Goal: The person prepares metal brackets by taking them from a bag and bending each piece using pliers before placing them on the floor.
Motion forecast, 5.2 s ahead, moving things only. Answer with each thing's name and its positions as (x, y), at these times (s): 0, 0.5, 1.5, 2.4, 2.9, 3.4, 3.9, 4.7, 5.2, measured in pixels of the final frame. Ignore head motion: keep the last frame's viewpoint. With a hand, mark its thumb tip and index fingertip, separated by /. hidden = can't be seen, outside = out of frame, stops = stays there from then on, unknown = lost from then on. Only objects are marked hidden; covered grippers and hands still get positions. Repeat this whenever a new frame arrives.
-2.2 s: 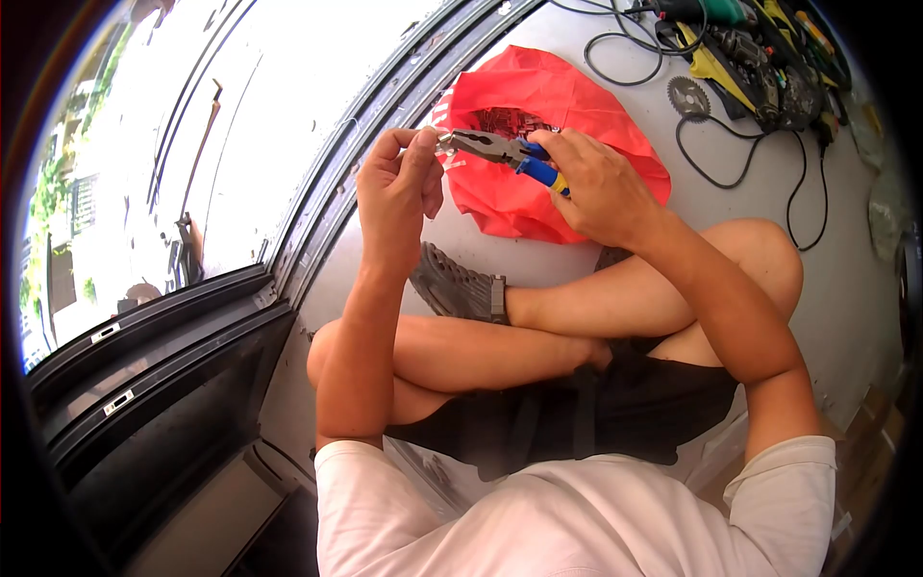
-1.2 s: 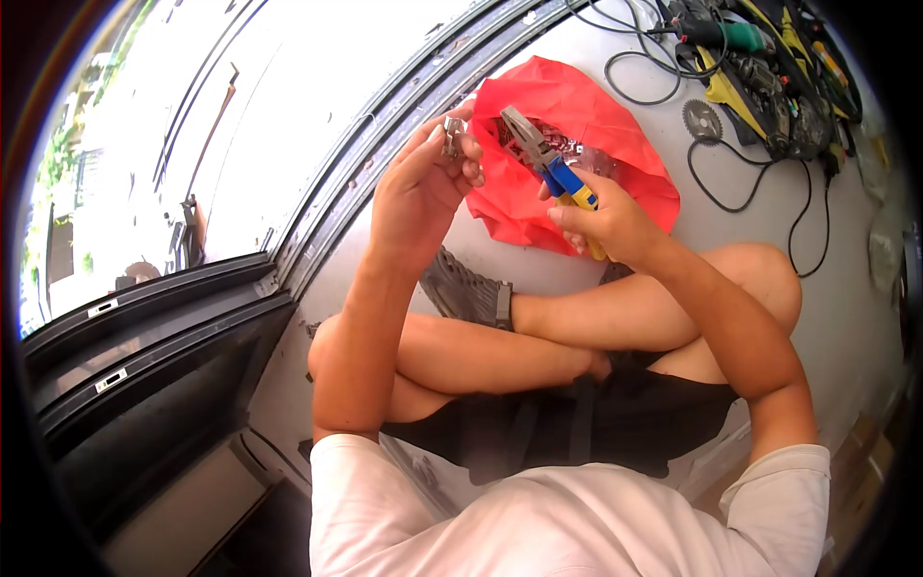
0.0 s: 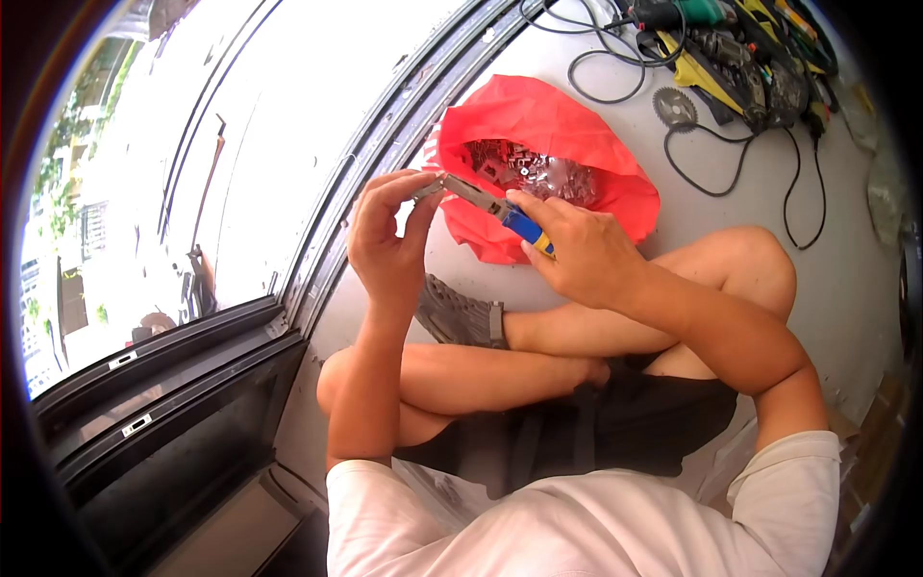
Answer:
pliers with blue and yellow handles: (509, 213) (504, 219) (495, 215) (503, 221) (501, 213) (497, 220) (498, 226) (506, 201) (502, 240)
small metal bracket: (430, 188) (437, 187) hidden hidden (420, 209) (418, 206) (419, 206) (402, 193) hidden
left hand: (437, 196)/(426, 177) (443, 199)/(428, 187) (422, 193)/(428, 205) (431, 194)/(429, 215) (390, 210)/(426, 222) (398, 207)/(427, 217) (398, 211)/(431, 224) (369, 190)/(409, 208) (389, 248)/(380, 262)
right hand: (533, 248)/(517, 193) (524, 251)/(520, 206) (526, 239)/(526, 202) (528, 245)/(524, 207) (531, 246)/(518, 196) (530, 243)/(508, 182) (529, 252)/(520, 205) (525, 232)/(523, 206) (532, 259)/(525, 240)

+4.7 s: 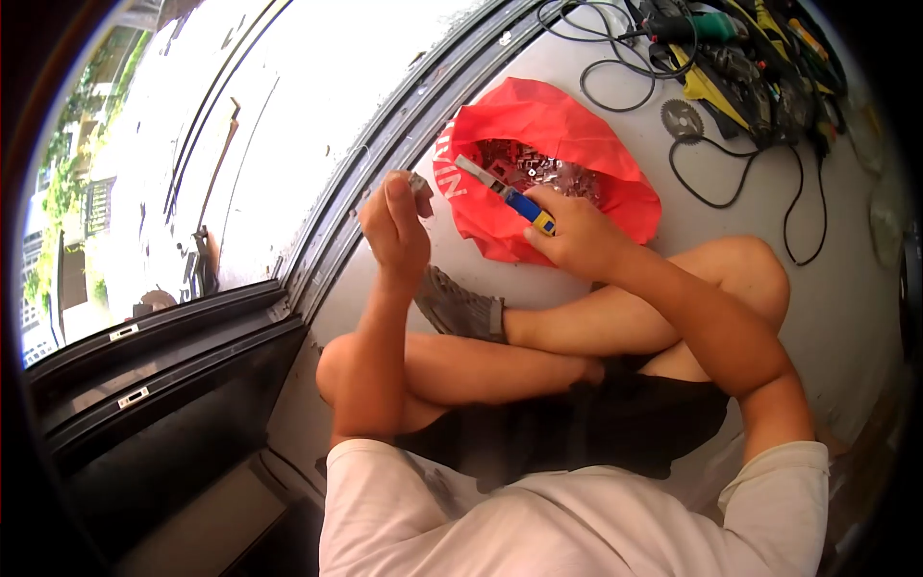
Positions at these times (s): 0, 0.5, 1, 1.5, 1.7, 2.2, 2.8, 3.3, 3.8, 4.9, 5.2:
pliers with blue and yellow handles: (513, 198) (507, 236) (603, 119) (607, 113) (605, 120) (578, 143) (508, 257) (521, 260) (514, 202) (505, 200) (505, 203)
small metal bracket: hidden hidden hidden hidden hidden (483, 150) (389, 170) (402, 176) (425, 176) (428, 196) (430, 191)
left hand: (386, 178)/(421, 198) (396, 239)/(386, 252) (463, 172)/(463, 166) (525, 157)/(516, 144) (523, 160)/(513, 152) (465, 161)/(478, 152) (372, 178)/(388, 173) (371, 173)/(395, 183) (401, 180)/(419, 185) (418, 189)/(449, 202) (440, 193)/(434, 186)
right hand: (529, 228)/(529, 204) (535, 256)/(529, 236) (582, 154)/(580, 139) (591, 149)/(587, 139) (590, 152)/(586, 141) (572, 182)/(564, 165) (520, 286)/(524, 283) (527, 285)/(529, 287) (528, 235)/(522, 189) (535, 223)/(518, 179) (534, 224)/(521, 183)

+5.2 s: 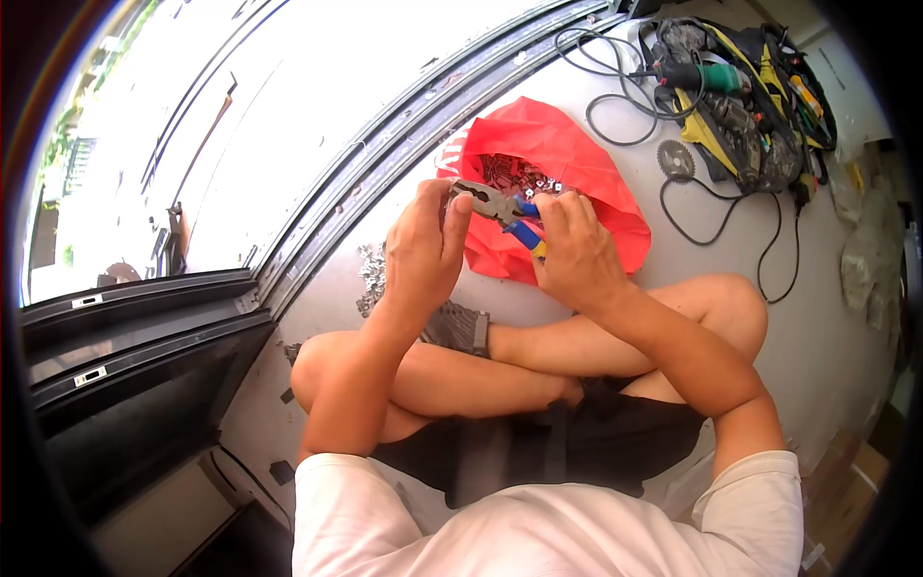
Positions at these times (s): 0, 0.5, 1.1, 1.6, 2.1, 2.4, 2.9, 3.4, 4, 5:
pliers with blue and yellow handles: (518, 218) (543, 213) (522, 222) (514, 235) (515, 241) (518, 233) (510, 228) (512, 229) (518, 234) (498, 257)
small metal bracket: (451, 193) (440, 206) (450, 206) hidden hidden hidden (442, 211) (446, 213) (446, 210) (400, 176)
left hand: (464, 197)/(454, 189) (437, 211)/(440, 210) (446, 211)/(447, 218) (442, 214)/(447, 220) (448, 223)/(451, 226) (445, 214)/(451, 217) (440, 207)/(443, 210) (436, 212)/(446, 216) (436, 209)/(448, 216) (383, 171)/(412, 164)
right hand: (542, 242)/(539, 200) (552, 239)/(552, 197) (547, 249)/(535, 187) (540, 254)/(538, 203) (539, 271)/(541, 225) (542, 260)/(537, 215) (526, 250)/(535, 223) (541, 253)/(534, 207) (533, 253)/(531, 215) (515, 295)/(511, 277)

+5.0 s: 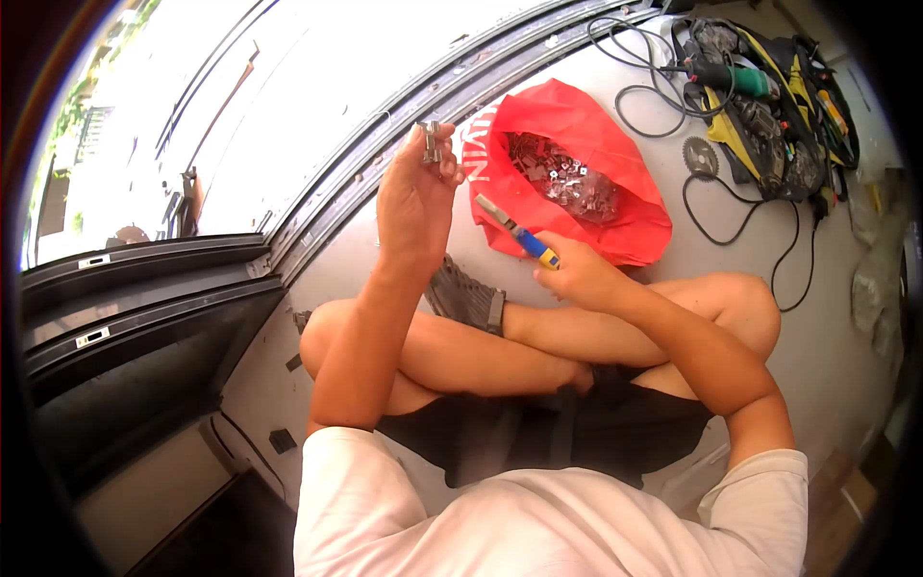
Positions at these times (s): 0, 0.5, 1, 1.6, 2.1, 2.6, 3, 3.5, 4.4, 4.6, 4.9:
pliers with blue and yellow handles: (521, 234) (527, 253) (545, 211) (554, 209) (563, 207) (571, 221) (565, 214) (569, 204) (558, 209) stops
small metal bracket: (431, 143) (445, 142) (463, 157) (488, 175) (497, 184) (508, 199) (504, 188) (500, 178) (482, 189) stops
left hand: (414, 135)/(444, 131) (434, 138)/(446, 127) (461, 155)/(463, 149) (504, 189)/(484, 167) (501, 198)/(491, 177) (506, 217)/(507, 201) (504, 211)/(500, 187) (504, 186)/(499, 180) (490, 183)/(484, 187) (485, 201)/(486, 186) (489, 173)/(485, 189)
right hand: (535, 273)/(532, 255) (537, 285)/(545, 279) (542, 245)/(543, 240) (564, 244)/(562, 201) (598, 230)/(577, 186) (597, 244)/(591, 213) (582, 242)/(589, 216) (586, 230)/(597, 202) (585, 233)/(592, 207) (588, 232)/(591, 206) (588, 231)/(587, 192)

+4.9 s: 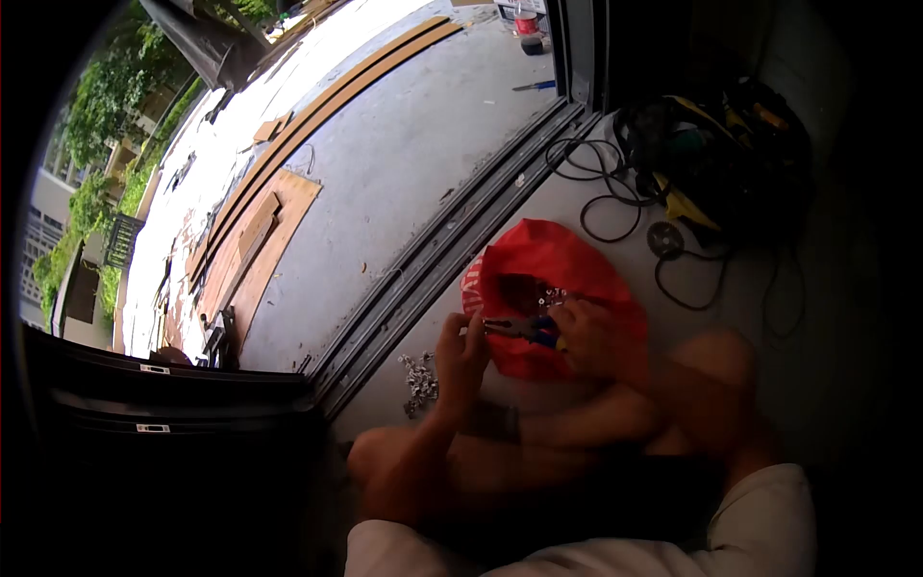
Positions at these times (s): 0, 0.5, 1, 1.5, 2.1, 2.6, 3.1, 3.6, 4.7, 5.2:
pliers with blue and yellow handles: (534, 330) (529, 327) (530, 327) (525, 324) (528, 325) (534, 333) (533, 326) (528, 333) (532, 326) (543, 310)
small metal bracket: (473, 330) (473, 323) (477, 323) (473, 320) (480, 323) (476, 337) (471, 327) (476, 322) (479, 318) (433, 317)
left hand: (477, 317)/(477, 329) (469, 313)/(470, 329) (471, 312)/(468, 331) (466, 314)/(464, 329) (473, 315)/(470, 330) (469, 316)/(464, 334) (463, 310)/(461, 327) (470, 309)/(467, 328) (471, 304)/(472, 321) (429, 300)/(435, 316)

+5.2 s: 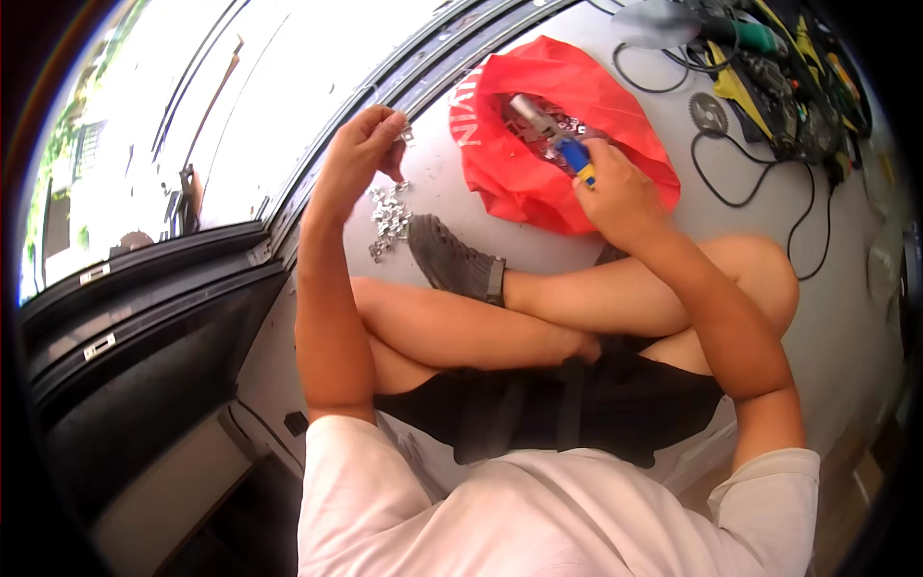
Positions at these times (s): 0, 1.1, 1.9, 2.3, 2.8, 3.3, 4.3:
pliers with blue and yellow handles: (562, 143) (631, 76) (627, 74) (572, 126) (551, 141) (548, 144) (543, 170)
small metal bracket: hidden hidden (534, 102) (503, 100) (484, 109) (484, 109) hidden
left hand: (401, 111)/(408, 133) (552, 115)/(545, 107) (518, 96)/(514, 102) (487, 101)/(496, 105) (478, 119)/(473, 111) (478, 120)/(473, 116) (470, 125)/(469, 130)
right hand: (577, 181)/(585, 154) (632, 114)/(642, 97) (629, 118)/(637, 105) (585, 160)/(589, 132) (571, 177)/(571, 124) (575, 184)/(573, 127) (563, 186)/(567, 152)

